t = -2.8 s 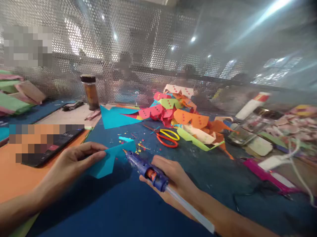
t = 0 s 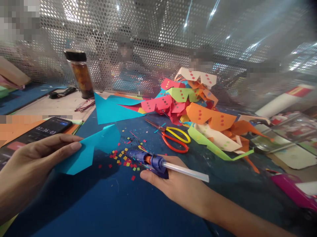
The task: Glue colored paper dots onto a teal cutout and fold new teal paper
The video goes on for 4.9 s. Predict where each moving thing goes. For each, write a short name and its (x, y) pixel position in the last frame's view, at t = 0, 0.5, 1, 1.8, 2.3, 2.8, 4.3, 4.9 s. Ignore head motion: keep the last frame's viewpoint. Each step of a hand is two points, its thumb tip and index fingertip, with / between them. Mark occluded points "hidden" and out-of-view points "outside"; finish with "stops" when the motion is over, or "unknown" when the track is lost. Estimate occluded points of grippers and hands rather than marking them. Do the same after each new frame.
teal paper glasses cutout: (90, 149) (90, 150) (91, 150) (91, 156) (94, 164) (95, 166) (96, 166) (96, 169)
blue hot glue gun: (149, 162) (146, 162) (146, 161) (158, 177) (147, 192) (145, 197) stops
small yellow paper square: hidden hidden hidden (120, 148) (112, 155) (111, 158) (111, 158) (112, 161)
left hand: (84, 145)/(79, 142) (86, 146)/(81, 144) (83, 145)/(82, 143) (83, 153)/(86, 148) (85, 159)/(89, 156) (86, 161)/(90, 158) (87, 162)/(90, 157) (87, 165)/(92, 161)
right hand: (141, 172)/(144, 177) (139, 172)/(141, 176) (140, 169)/(140, 175) (145, 187)/(162, 197) (146, 197)/(149, 201) (151, 201)/(148, 205) (149, 204)/(155, 211) (151, 203)/(158, 210)

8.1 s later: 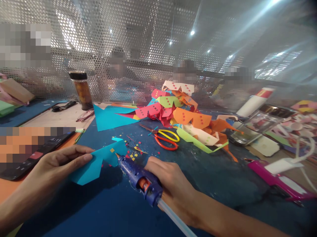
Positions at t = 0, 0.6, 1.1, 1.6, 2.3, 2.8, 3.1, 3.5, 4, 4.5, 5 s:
teal paper glasses cutout: (99, 161) (99, 162) (99, 162) (98, 162) (98, 162) (99, 160) (98, 159) (91, 149) stops
blue hot glue gun: (140, 180) (140, 180) (140, 180) (139, 180) (139, 181) (141, 178) (143, 178) (150, 157) (140, 162) (137, 161) (137, 161)
small yellow paper square: (112, 150) (113, 151) (113, 151) (113, 151) (112, 150) (112, 149) (111, 148) (103, 138) (104, 138) stops
left hand: (93, 156)/(93, 155) (92, 157)/(93, 157) (91, 156)/(92, 155) (92, 156)/(93, 154) (92, 156)/(92, 154) (94, 155)/(93, 154) (94, 155)/(94, 154) (87, 146)/(86, 144) (89, 146)/(87, 145) (89, 147)/(88, 145) (90, 147)/(90, 145)
right hand: (146, 184)/(152, 187) (147, 182)/(153, 187) (146, 182)/(152, 186) (146, 182)/(153, 187) (146, 182)/(153, 187) (147, 181)/(155, 185) (144, 181)/(153, 185) (141, 165)/(147, 173) (134, 171)/(141, 174) stops

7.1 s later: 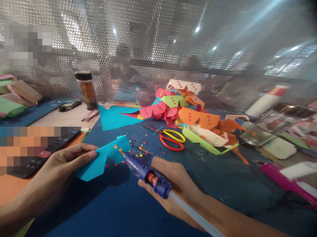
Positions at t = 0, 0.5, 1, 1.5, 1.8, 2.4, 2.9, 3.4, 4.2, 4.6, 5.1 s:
left hand: (100, 153)/(98, 151) (100, 155)/(99, 152) (101, 154)/(100, 153) (99, 154)/(98, 151) (98, 155)/(97, 152) (99, 155)/(98, 152) (100, 155)/(99, 153) (101, 156)/(100, 155) stops
right hand: (146, 183)/(153, 185) (149, 182)/(153, 182) (146, 181)/(152, 183) (150, 183)/(159, 184) (152, 182)/(156, 183) (147, 182)/(157, 183) (145, 183)/(155, 184) (146, 182)/(154, 183) (149, 182)/(158, 185) (148, 182)/(159, 185) (145, 181)/(157, 185)

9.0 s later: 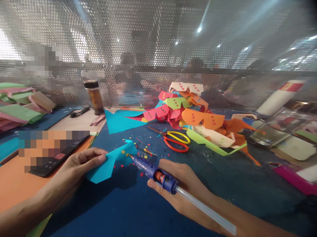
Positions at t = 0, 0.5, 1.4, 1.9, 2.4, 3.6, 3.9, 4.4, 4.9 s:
right hand: (149, 182)/(158, 185) (150, 182)/(161, 185) (153, 184)/(160, 186) (152, 185)/(157, 185) (151, 184)/(161, 186) (153, 184)/(161, 187) stops

